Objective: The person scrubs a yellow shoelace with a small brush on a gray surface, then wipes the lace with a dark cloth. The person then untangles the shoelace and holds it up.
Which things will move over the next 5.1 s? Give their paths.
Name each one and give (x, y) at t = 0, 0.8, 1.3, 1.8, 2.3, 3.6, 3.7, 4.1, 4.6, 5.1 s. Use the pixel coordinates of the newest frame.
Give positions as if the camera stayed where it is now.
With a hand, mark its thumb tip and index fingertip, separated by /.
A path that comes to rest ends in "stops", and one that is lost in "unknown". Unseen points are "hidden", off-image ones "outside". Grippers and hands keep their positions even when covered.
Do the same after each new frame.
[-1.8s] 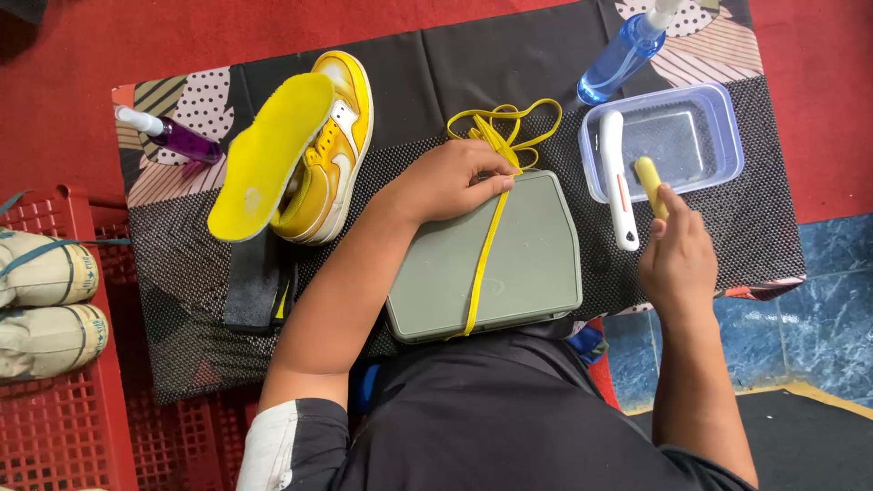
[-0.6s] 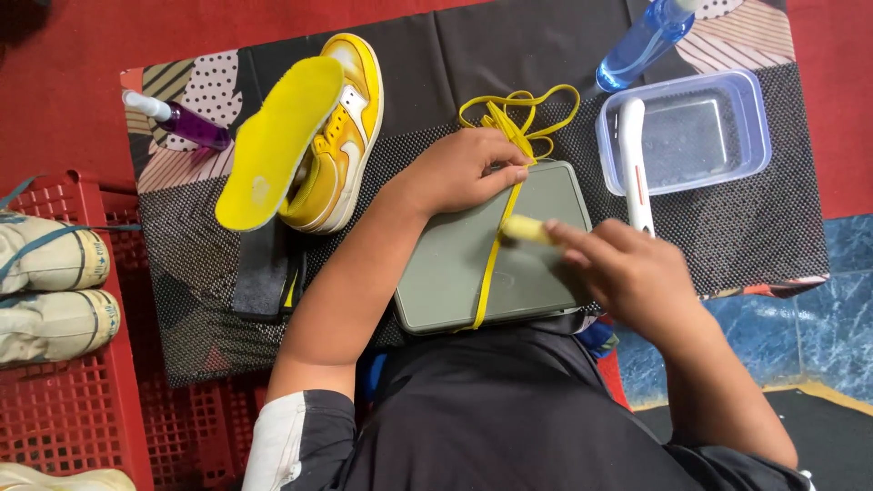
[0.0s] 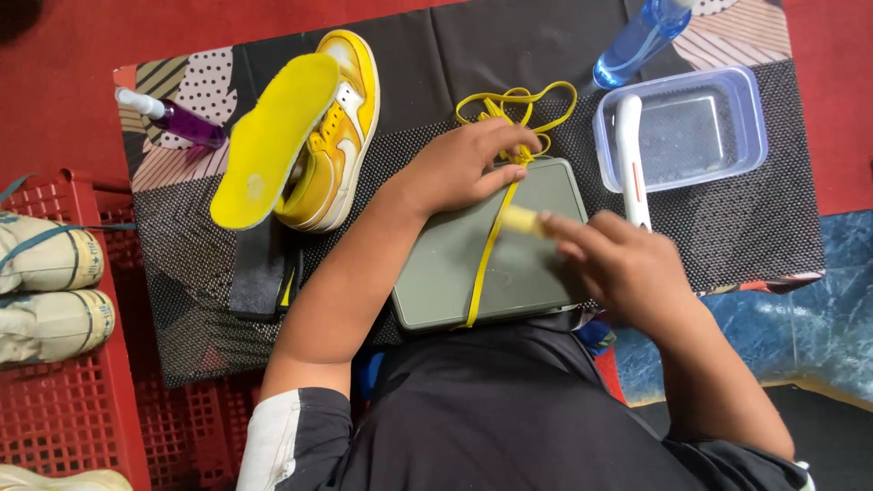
small yellow brush: (529, 222) (518, 237) (508, 255) (512, 235) (516, 233) (522, 215) (505, 272) (513, 248) (511, 265) (527, 218)
left hand: (521, 170)/(538, 144) (525, 168)/(522, 170) (526, 171)/(522, 171) (525, 169)/(521, 170) (526, 167)/(521, 173) (523, 166)/(521, 172) (526, 165)/(524, 173) (523, 163)/(523, 171) (521, 168)/(520, 170) (522, 171)/(525, 162)
right hand: (565, 251)/(543, 224) (556, 262)/(534, 240) (551, 276)/(530, 262) (549, 262)/(528, 240) (557, 261)/(531, 234) (561, 241)/(535, 216) (540, 288)/(515, 271) (553, 271)/(541, 257) (548, 284)/(525, 264) (559, 247)/(537, 218)

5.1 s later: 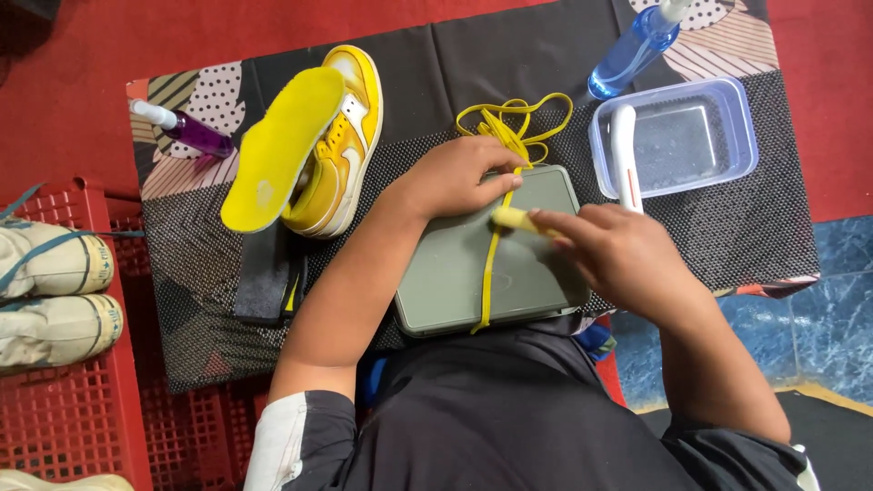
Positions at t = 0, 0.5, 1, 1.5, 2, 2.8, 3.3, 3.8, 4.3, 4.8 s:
small yellow brush: (525, 221) (510, 258) (510, 257) (523, 220) (510, 275) (530, 210) (509, 273) (521, 228) (521, 235) (508, 278)
left hand: (520, 176)/(523, 168) (523, 175)/(513, 177) stops
right hand: (557, 249)/(536, 221) (549, 276)/(525, 255) (540, 277)/(524, 254) (555, 250)/(536, 221) (542, 287)/(519, 270) (562, 240)/(548, 215) (541, 288)/(522, 270) (554, 253)/(537, 230) (557, 262)/(543, 237) (539, 291)/(520, 274)

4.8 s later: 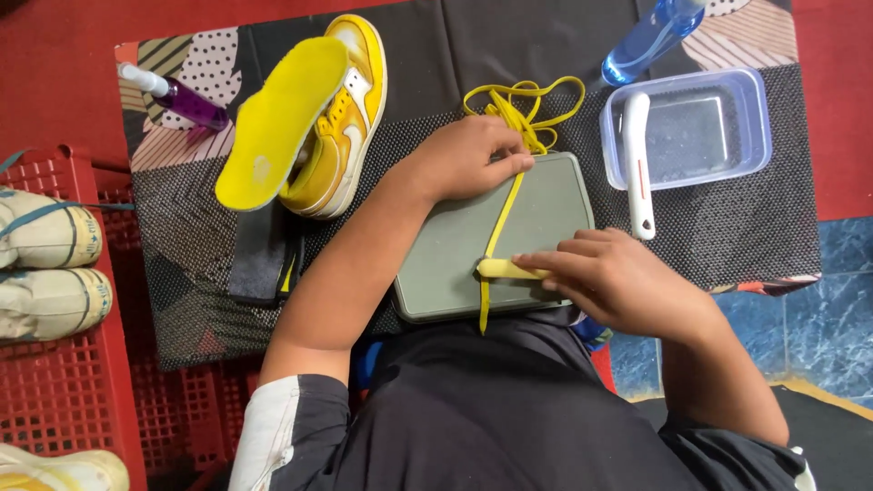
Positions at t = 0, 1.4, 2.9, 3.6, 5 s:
small yellow brush: (511, 269) (531, 218) (534, 212) (533, 213) (539, 195)
right hand: (543, 283)/(524, 265) (566, 245)/(550, 217) (566, 242)/(546, 211) (564, 241)/(546, 210) (568, 225)/(555, 192)

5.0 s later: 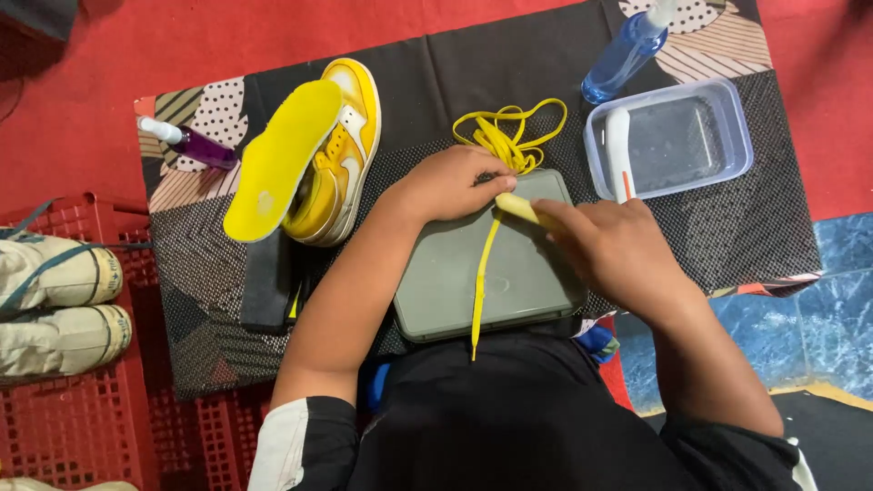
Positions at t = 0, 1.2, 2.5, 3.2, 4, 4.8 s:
small yellow brush: (525, 210) (506, 281) (497, 282) (504, 271) (508, 250) (519, 222)
right hand: (555, 236)/(540, 206) (539, 293)/(518, 275) (530, 293)/(512, 278) (538, 286)/(519, 268) (543, 273)/(523, 254) (554, 244)/(533, 221)

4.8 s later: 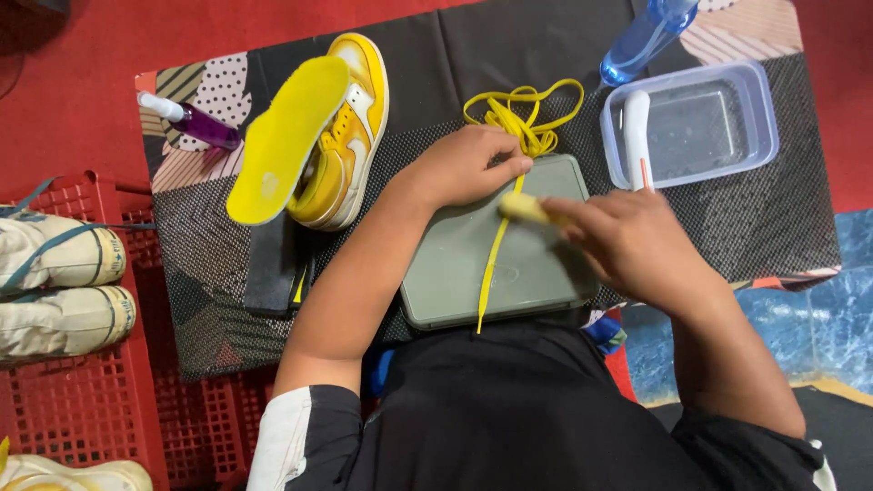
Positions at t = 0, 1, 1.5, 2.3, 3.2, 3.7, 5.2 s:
small yellow brush: (532, 210) (527, 223) (528, 224) (515, 256) (522, 239) (527, 218) (529, 217)
left hand: (527, 157)/(515, 174) (528, 159)/(513, 174) (529, 159)/(513, 177) (528, 159)/(516, 177) (526, 156)/(519, 167) (532, 160)/(520, 170) (526, 159)/(530, 166)
right hand: (568, 234)/(546, 209) (564, 252)/(548, 230) (569, 252)/(548, 221) (544, 273)/(525, 255) (553, 266)/(531, 245) (564, 248)/(539, 217) (567, 248)/(543, 218)

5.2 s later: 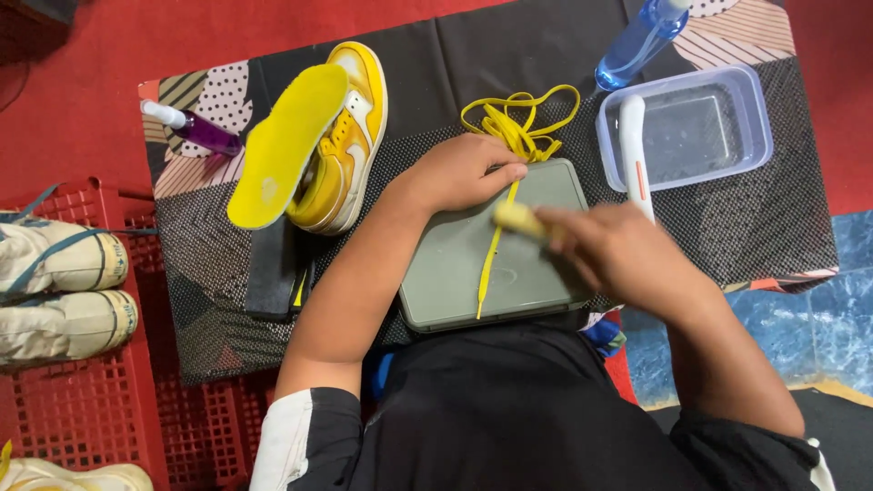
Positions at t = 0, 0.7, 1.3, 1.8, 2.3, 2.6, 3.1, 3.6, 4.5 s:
small yellow brush: (527, 221) (518, 232) (525, 226) (507, 260) (528, 212) (526, 215) (504, 270) (524, 220) (505, 268)
left hand: (523, 164)/(528, 170) (525, 170)/(524, 169) (526, 167)/(514, 176) (523, 170)/(518, 178) (524, 169)/(517, 179) stops
right hand: (564, 252)/(540, 222) (552, 254)/(532, 231) (566, 254)/(538, 223) (542, 278)/(522, 256) (562, 236)/(544, 211) (560, 241)/(540, 217) (536, 285)/(513, 262) (568, 251)/(548, 224) (539, 282)/(514, 262)

